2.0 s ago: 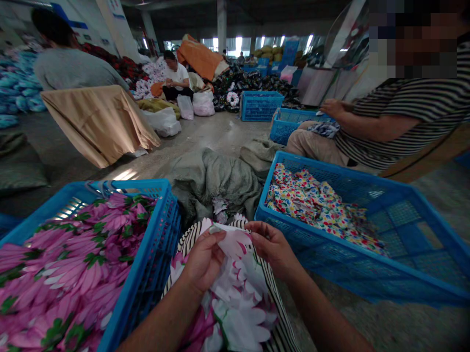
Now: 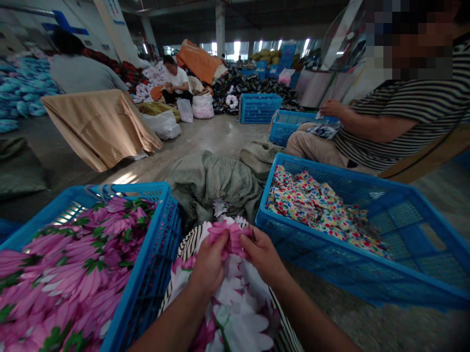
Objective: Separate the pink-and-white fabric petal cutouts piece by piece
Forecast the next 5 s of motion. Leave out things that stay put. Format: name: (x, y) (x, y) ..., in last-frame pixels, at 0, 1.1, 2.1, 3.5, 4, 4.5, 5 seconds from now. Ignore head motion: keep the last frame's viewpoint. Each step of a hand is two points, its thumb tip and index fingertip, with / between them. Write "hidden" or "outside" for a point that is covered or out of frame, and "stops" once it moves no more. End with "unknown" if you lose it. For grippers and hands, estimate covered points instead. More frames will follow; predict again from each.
pink-and-white fabric petal piece: hidden (223, 276) (239, 269) (228, 261) (230, 267) (236, 259) (223, 261)
small metal thread snips: (252, 234) (273, 247) (262, 232) (249, 247) (248, 248) hidden hidden
left hand: (232, 233)/(231, 230) (132, 257)/(124, 247) (232, 252)/(231, 260) (226, 245)/(218, 254) (234, 252)/(224, 261) (239, 256)/(233, 251) (219, 243)/(220, 247)
right hand: (239, 236)/(243, 242) (262, 250)/(265, 253) (248, 239)/(249, 240) (248, 256)/(245, 251) (247, 254)/(244, 256) (251, 243)/(255, 252) (251, 252)/(242, 247)

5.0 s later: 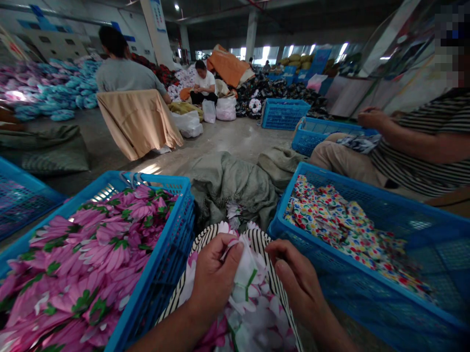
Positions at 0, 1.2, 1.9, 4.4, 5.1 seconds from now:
pink-and-white fabric petal piece: (242, 264) (253, 276) (239, 262) (132, 230) (132, 230)
small metal thread snips: hidden (267, 264) hidden (292, 272) (275, 264)
left hand: (241, 245)/(241, 250) (244, 272)/(254, 264) (237, 232)/(236, 232) (178, 248)/(180, 241) (248, 261)/(244, 246)
right hand: (273, 262)/(263, 255) (262, 269)/(255, 264) (268, 256)/(255, 256) (278, 274)/(280, 281) (256, 254)/(257, 256)

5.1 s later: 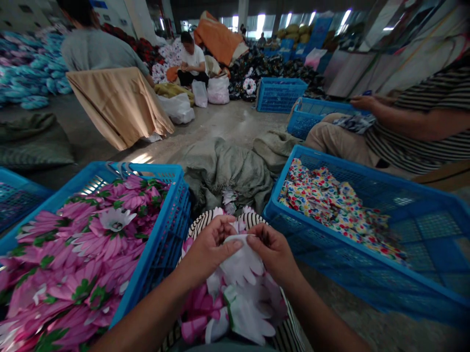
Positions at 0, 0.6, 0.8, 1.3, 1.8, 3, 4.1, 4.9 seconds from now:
pink-and-white fabric petal piece: (241, 258) (233, 257) (233, 264) (236, 264) (237, 261) (243, 264) (245, 264) (247, 266)
small metal thread snips: (268, 245) (250, 239) (251, 239) (254, 239) (257, 239) hidden hidden hidden
left hand: (241, 244)/(237, 229) (239, 241)/(236, 243) (242, 245)/(240, 245) (247, 247)/(238, 255) (245, 245)/(240, 247) (247, 244)/(242, 251) (244, 251)/(251, 236) (249, 248)/(235, 249)
right hand: (249, 236)/(250, 238) (251, 247)/(248, 250) (247, 246)/(249, 255) (248, 246)/(248, 254) (261, 238)/(253, 241) (273, 227)/(274, 229) (247, 237)/(247, 238) (262, 233)/(247, 233)

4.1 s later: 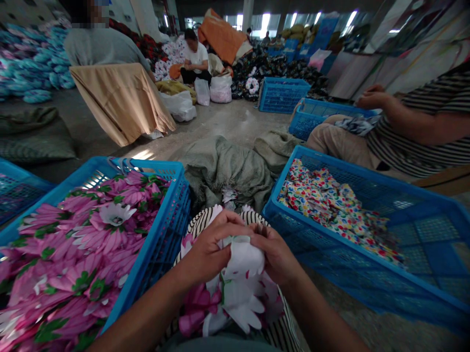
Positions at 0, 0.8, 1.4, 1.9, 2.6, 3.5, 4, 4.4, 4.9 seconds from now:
pink-and-white fabric petal piece: (243, 260) (245, 262) (246, 259) (241, 243) (240, 250) (119, 229) (44, 215) stops
pink-and-white fabric petal piece: hidden hidden hidden hidden (243, 298) (243, 298) (244, 288) (261, 251) (243, 253)
small metal thread snips: hidden hidden hidden hidden (277, 249) (290, 226) (265, 255) (276, 234) (286, 228)
left hand: (243, 248)/(249, 233) (247, 245)/(234, 245) (246, 238)/(237, 239) (242, 230)/(235, 236) (239, 228)/(238, 228) unknown
right hand: (246, 234)/(246, 235) (260, 230)/(246, 230) (261, 235)/(251, 235) (244, 243)/(244, 245) (264, 249)/(262, 260) (277, 226)/(278, 238) (252, 268)/(248, 253) (260, 234)/(257, 239) (278, 224)/(262, 217)

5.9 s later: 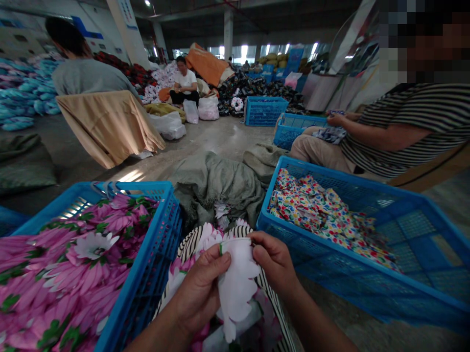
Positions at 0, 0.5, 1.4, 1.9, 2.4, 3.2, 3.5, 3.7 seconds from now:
pink-and-white fabric petal piece: (236, 282) (234, 280) (234, 263) (245, 265) (258, 267) (228, 235) (233, 241) (236, 235)
small metal thread snips: (270, 233) (270, 230) (251, 241) (283, 238) hidden hidden hidden hidden
left hand: (234, 256)/(239, 243) (229, 256)/(235, 245) (239, 260)/(240, 243) (291, 335)/(302, 331) unknown
right hand: (252, 246)/(243, 246) (268, 232)/(251, 232) (242, 241)/(244, 248) (272, 232)/(272, 241) (246, 260)/(245, 256) (250, 244)/(253, 252) (234, 254)/(239, 250) (238, 241)/(237, 247)

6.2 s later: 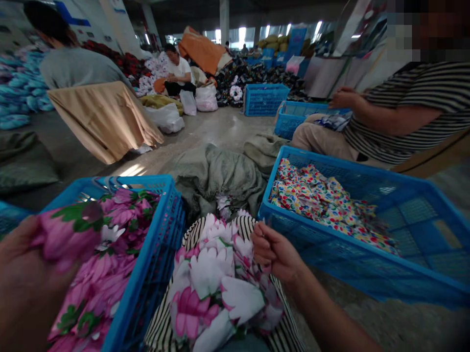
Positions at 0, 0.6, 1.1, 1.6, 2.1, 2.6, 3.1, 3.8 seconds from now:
pink-and-white fabric petal piece: (211, 268) (213, 268) (217, 237) (210, 241) (216, 244) (216, 243) (220, 244) (221, 246)
small metal thread snips: (261, 231) (261, 224) (245, 231) (240, 245) (241, 245) hidden hidden hidden
right hand: (259, 223)/(261, 234) (255, 222)/(256, 232) (230, 233)/(230, 235) (240, 250)/(234, 240) (239, 252)/(232, 245) (254, 225)/(244, 226) (246, 229)/(252, 250) (246, 228)/(247, 238)

